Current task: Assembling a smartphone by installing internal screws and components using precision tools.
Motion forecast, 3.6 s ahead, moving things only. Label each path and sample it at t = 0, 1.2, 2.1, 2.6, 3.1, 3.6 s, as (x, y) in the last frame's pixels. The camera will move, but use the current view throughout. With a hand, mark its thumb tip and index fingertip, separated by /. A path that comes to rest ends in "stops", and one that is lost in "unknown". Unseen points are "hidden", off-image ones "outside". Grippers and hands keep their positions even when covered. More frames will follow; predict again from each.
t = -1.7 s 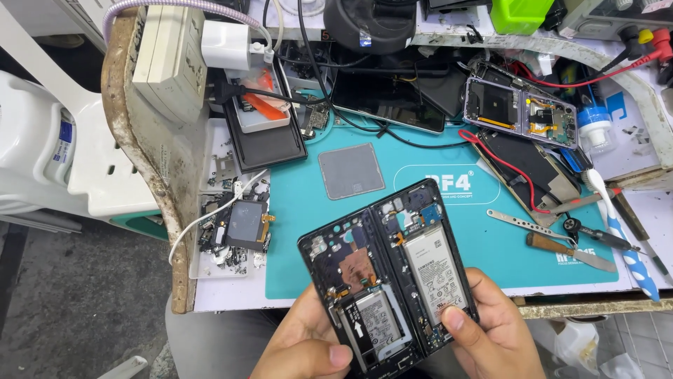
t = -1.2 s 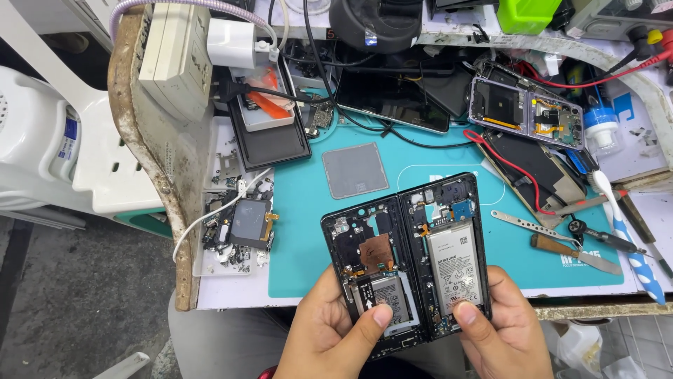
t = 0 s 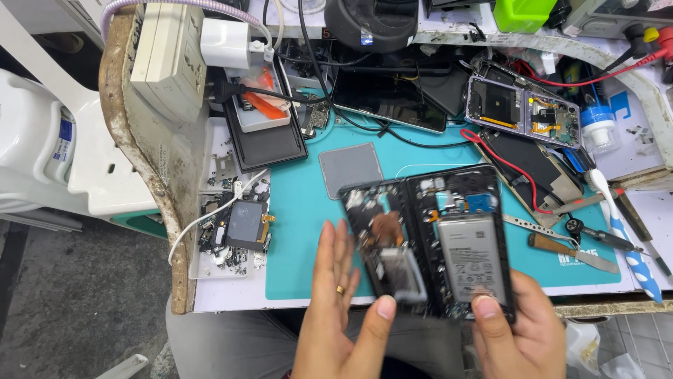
black foldable phone chassis: (426, 247) (407, 279) (413, 280) (420, 276) (440, 337) (443, 334)
left hand: (386, 300)/(325, 227) (381, 295)/(377, 240) (399, 345)/(375, 250) (420, 352)/(400, 258) (413, 335)/(426, 277) (402, 361)/(413, 269)
right hand: (479, 298)/(484, 266) (436, 319)/(422, 264) (428, 344)/(415, 280) (425, 342)/(409, 275) (433, 337)/(431, 290) outside/(456, 294)

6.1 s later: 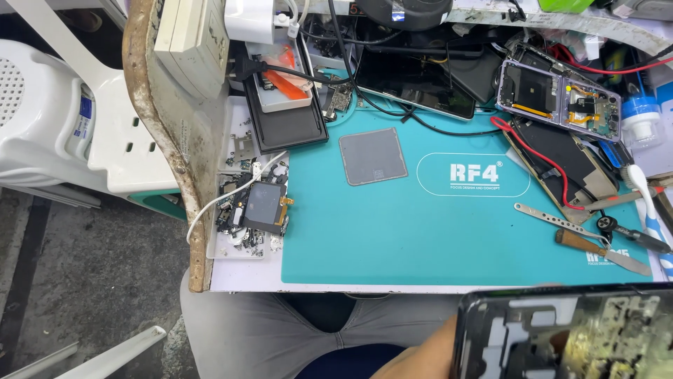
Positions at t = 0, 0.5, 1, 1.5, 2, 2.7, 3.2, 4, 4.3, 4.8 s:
black foldable phone chassis: (573, 337) (557, 328) (542, 319) (528, 311) (468, 286) (438, 297) (434, 302) (428, 299) (422, 299) (424, 308)
curved metal tweezers: (559, 223) (559, 223) (559, 223) (559, 223) (559, 223) (539, 217) (610, 230) (532, 240) (508, 257) (448, 299)

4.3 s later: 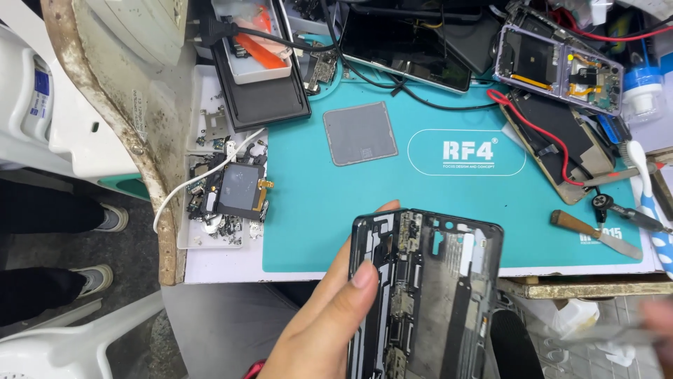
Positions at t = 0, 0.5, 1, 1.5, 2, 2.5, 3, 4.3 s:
black foldable phone chassis: (421, 300) (423, 312) (415, 300) (405, 281) (427, 253) (430, 265) (459, 260) (437, 276)
curved metal tweezers: (509, 244) (448, 300) (502, 301) (515, 214) (544, 217) stops
left hand: (368, 257)/(396, 208) (381, 284)/(399, 212) (371, 266)/(385, 207) (338, 239)/(367, 191) (364, 233)/(392, 171) (339, 221)/(369, 200) (439, 307)/(409, 194) (341, 232)/(373, 191)

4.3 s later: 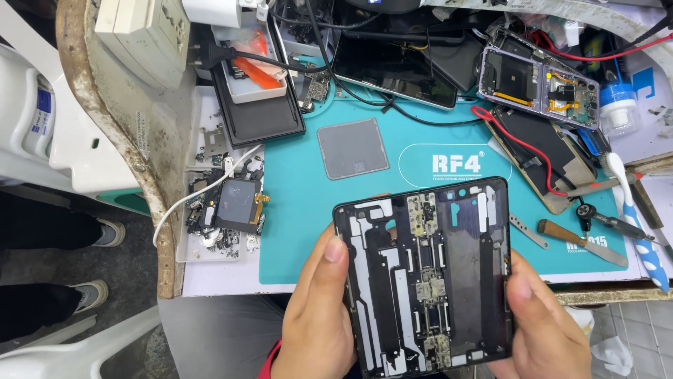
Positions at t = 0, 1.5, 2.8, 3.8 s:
left hand: (335, 238)/(366, 200) (418, 331)/(401, 227) (433, 315)/(405, 219) (316, 268)/(350, 207)
right hand: (468, 241)/(454, 187) (446, 348)/(418, 306) (440, 316)/(421, 371) (480, 332)/(463, 269)

